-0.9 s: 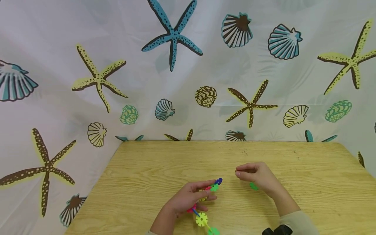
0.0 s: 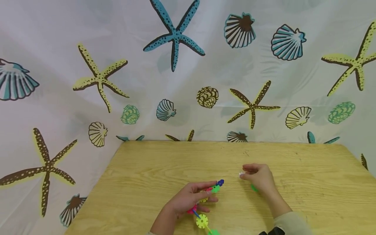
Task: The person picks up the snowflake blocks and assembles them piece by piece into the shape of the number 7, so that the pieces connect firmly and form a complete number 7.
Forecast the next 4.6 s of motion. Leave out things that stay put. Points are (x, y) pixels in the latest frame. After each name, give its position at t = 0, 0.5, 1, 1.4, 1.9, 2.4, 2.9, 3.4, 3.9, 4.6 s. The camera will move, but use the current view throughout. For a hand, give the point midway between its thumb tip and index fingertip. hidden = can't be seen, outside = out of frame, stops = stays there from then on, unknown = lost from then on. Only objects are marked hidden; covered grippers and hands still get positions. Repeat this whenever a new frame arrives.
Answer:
white snowflake block: (242, 174) (243, 175) (244, 176) (243, 175) (240, 172) (236, 175) (233, 177) (228, 180) (227, 180) (225, 182)
right hand: (227, 166) (228, 168) (228, 169) (228, 167) (227, 165) (223, 166) (220, 168) (215, 170) (214, 170) (211, 172)

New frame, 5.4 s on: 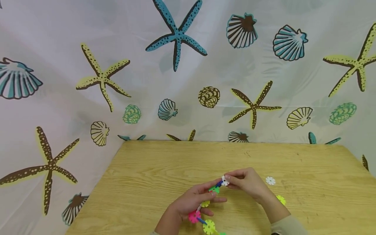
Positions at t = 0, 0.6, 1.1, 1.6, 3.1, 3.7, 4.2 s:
green snowflake block: (257, 188) (257, 188) (257, 188) (257, 188) (257, 186) (254, 184) (249, 180)
right hand: (212, 170) (219, 169) (226, 167) (231, 169) (240, 179) (237, 175) (232, 170)

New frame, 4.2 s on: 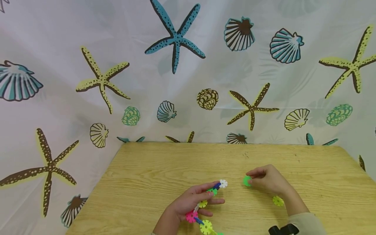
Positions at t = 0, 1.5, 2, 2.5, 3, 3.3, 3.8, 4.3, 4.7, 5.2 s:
green snowflake block: (247, 181) (231, 179) (230, 180) (229, 181) (228, 182) (227, 182) (225, 180) stops
right hand: (231, 171) (218, 170) (217, 172) (216, 174) (215, 175) (215, 174) (213, 173) (213, 172) (215, 171) (220, 169)

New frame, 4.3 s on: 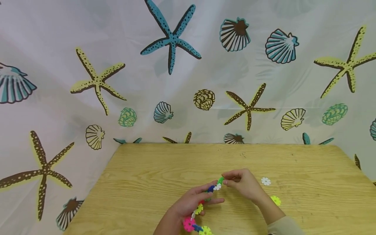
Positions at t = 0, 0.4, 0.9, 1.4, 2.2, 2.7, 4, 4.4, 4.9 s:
white snowflake block: (266, 181) (266, 181) (266, 181) (266, 181) (266, 181) (266, 181) (267, 178) (264, 174) (257, 173)
right hand: (210, 172) (212, 171) (217, 170) (224, 167) (239, 166) (244, 169) (248, 172) (245, 168) (239, 166)

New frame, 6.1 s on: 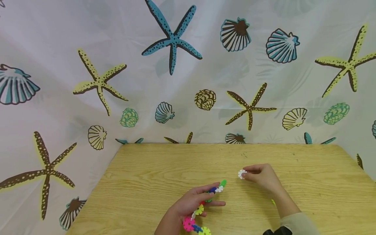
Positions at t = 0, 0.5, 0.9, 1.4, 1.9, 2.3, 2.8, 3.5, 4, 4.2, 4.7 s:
white snowflake block: (220, 189) (219, 188) (220, 189) (219, 188) (219, 186) (220, 188) (216, 186) (216, 188) (214, 186) (212, 186) (210, 185)
green snowflake block: (223, 183) (223, 183) (223, 183) (223, 182) (223, 180) (224, 182) (221, 180) (219, 182) (216, 179) (215, 179) (212, 178)
white snowflake block: (242, 174) (235, 175) (231, 176) (228, 176) (227, 176) (227, 177) (224, 177) (221, 178) (219, 175) (218, 175) (215, 174)
left hand: (206, 181) (205, 180) (206, 180) (205, 180) (205, 178) (207, 180) (204, 178) (206, 178) (204, 177) (202, 176) (200, 175)
right hand: (227, 166) (222, 166) (217, 168) (215, 168) (215, 169) (215, 169) (212, 169) (209, 169) (209, 167) (209, 169) (215, 170)

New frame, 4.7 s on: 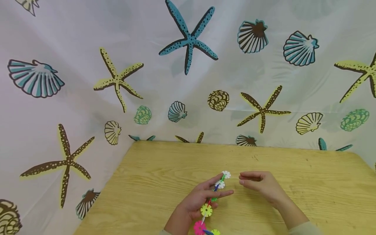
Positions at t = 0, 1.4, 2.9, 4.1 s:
yellow snowflake block: (290, 205) (290, 205) (285, 204) (267, 194)
right hand: (225, 171) (261, 189) (266, 192) (251, 186)

